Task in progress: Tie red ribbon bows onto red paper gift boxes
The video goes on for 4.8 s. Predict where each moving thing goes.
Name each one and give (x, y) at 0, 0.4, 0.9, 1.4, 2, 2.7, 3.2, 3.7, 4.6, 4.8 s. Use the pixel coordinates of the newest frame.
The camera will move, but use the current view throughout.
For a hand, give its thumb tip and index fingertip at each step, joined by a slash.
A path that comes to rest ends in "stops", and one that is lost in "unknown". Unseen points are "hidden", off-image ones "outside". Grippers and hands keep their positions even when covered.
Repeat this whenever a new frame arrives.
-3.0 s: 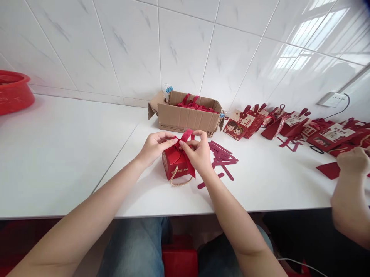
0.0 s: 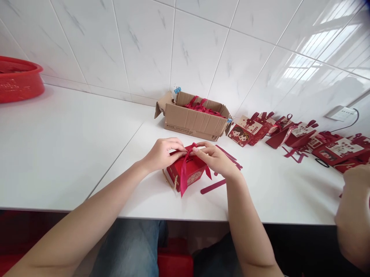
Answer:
left hand: (186, 152)/(187, 156) (186, 152)/(189, 156) (189, 148)/(189, 151) (188, 149)/(190, 149) (187, 148)/(189, 149) (188, 149)/(190, 147) (185, 146)/(188, 143) (185, 145)/(183, 150) (188, 145)/(187, 148) (190, 144)/(188, 147)
right hand: (193, 148)/(188, 158) (195, 159)/(189, 156) (198, 155)/(193, 151) (217, 151)/(209, 156) (219, 136)/(214, 138) (194, 145)/(196, 146) (200, 148)/(189, 150) (201, 148)/(189, 149) (203, 150)/(185, 148) (203, 152)/(184, 152)

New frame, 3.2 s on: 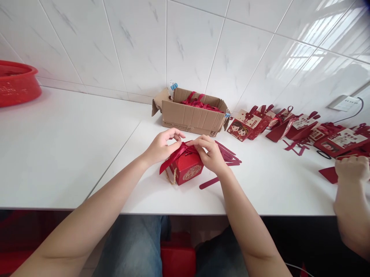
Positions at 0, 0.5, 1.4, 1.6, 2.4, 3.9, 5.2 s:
left hand: (181, 143)/(185, 140) (182, 142)/(180, 147) (184, 142)/(184, 145) (186, 141)/(185, 144) (184, 141)/(183, 138) (186, 143)/(183, 147) (183, 140)/(180, 144)
right hand: (197, 144)/(186, 146) (198, 144)/(186, 146) (201, 146)/(182, 145) (201, 148)/(181, 149) (199, 145)/(188, 156) (198, 149)/(183, 154) (197, 149)/(184, 152)

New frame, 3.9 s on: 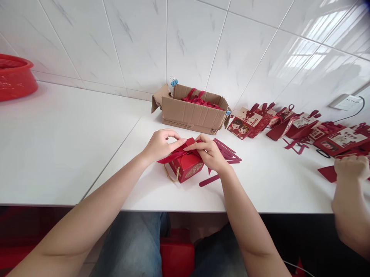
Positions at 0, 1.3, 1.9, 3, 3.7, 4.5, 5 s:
right hand: (198, 146)/(183, 151) (197, 146)/(184, 149) (197, 148)/(182, 149) (199, 138)/(202, 147) (197, 140)/(194, 132) (201, 150)/(180, 151) (195, 148)/(187, 137)

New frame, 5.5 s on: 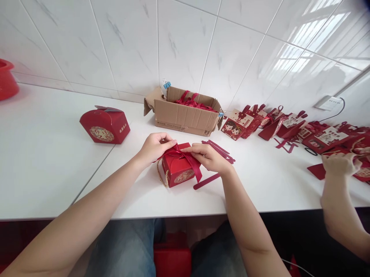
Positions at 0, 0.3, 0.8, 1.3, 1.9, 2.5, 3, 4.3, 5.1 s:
left hand: (180, 142)/(174, 146) (180, 143)/(173, 147) (181, 143)/(174, 148) (181, 143)/(176, 147) (180, 142)/(175, 146) (170, 142)/(175, 144) (178, 147)/(181, 145) (172, 144)/(174, 144) (171, 143)/(173, 144)
right hand: (193, 152)/(178, 153) (193, 155)/(178, 154) (194, 156)/(176, 153) (194, 159)/(175, 157) (192, 154)/(186, 148) (196, 154)/(193, 148) (194, 152)/(194, 149) (197, 151)/(180, 152) (196, 152)/(179, 153)

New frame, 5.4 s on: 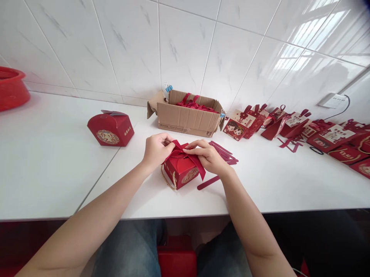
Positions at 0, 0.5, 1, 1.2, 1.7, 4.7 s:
red gift box with rope handle: (180, 168) (181, 167) (184, 168) (184, 169) (185, 171) (189, 173)
red satin ribbon: (181, 151) (183, 151) (187, 153) (187, 153) (187, 155) (193, 158)
left hand: (173, 144)/(176, 145) (174, 144)/(174, 142) (180, 148)/(183, 149) (182, 150)/(182, 148) (184, 145)/(183, 148) (181, 146)/(185, 152)
right hand: (199, 152)/(181, 153) (201, 150)/(190, 140) (199, 148)/(194, 139) (199, 150)/(194, 141) (196, 143)/(191, 145) unknown

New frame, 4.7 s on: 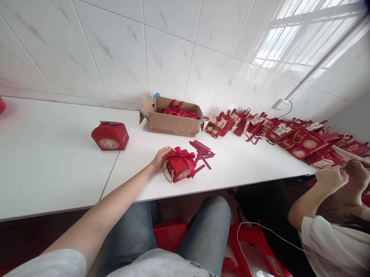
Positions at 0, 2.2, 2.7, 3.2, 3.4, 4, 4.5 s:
left hand: (172, 149)/(175, 152) (173, 150)/(177, 150) (169, 147)/(175, 149) (172, 156)/(172, 157) (174, 157)/(172, 158) (173, 164)/(171, 167) (174, 165)/(171, 168)

